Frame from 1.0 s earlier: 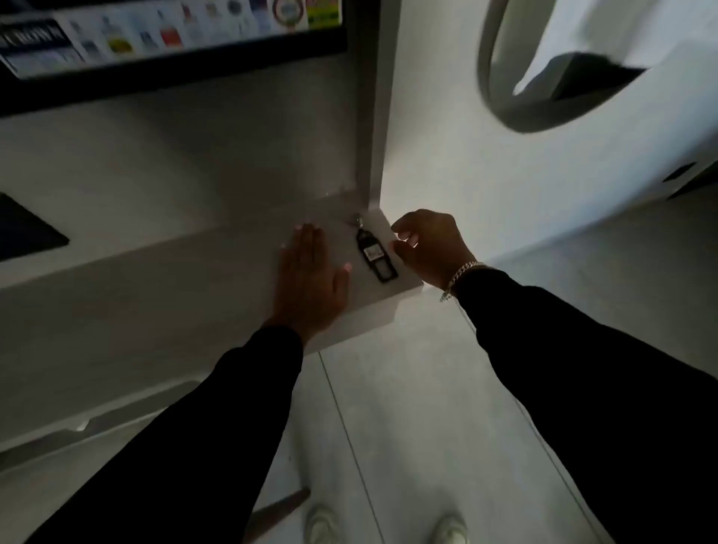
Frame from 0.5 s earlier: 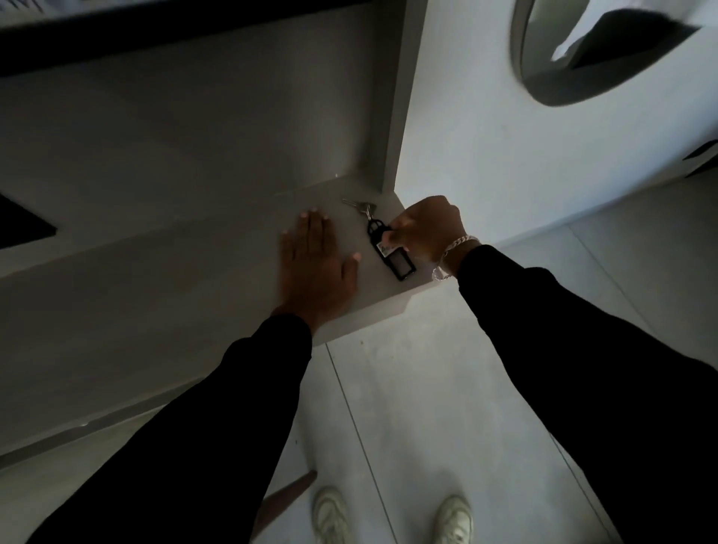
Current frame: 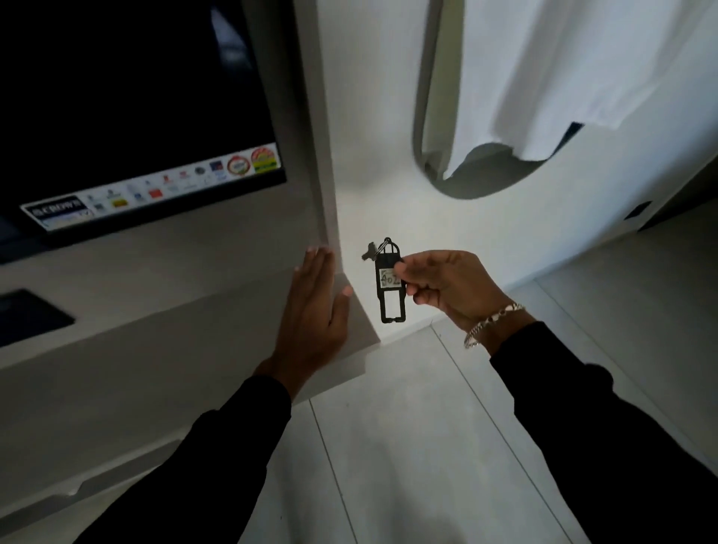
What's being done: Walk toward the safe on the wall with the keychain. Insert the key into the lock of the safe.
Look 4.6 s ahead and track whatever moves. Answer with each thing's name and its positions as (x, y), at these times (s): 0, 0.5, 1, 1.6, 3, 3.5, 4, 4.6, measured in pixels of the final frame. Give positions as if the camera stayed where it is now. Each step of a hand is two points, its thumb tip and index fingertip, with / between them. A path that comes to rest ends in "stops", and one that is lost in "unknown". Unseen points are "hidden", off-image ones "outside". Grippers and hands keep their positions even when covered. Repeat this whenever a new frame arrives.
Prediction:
black keychain tag with silver key: (389, 279) (663, 236) outside outside outside outside outside outside
left hand: (343, 289)/(326, 252) (577, 230)/(544, 174) (696, 115)/(684, 57) outside outside outside outside outside
right hand: (396, 273)/(397, 273) (672, 223)/(661, 223) outside outside outside outside outside outside

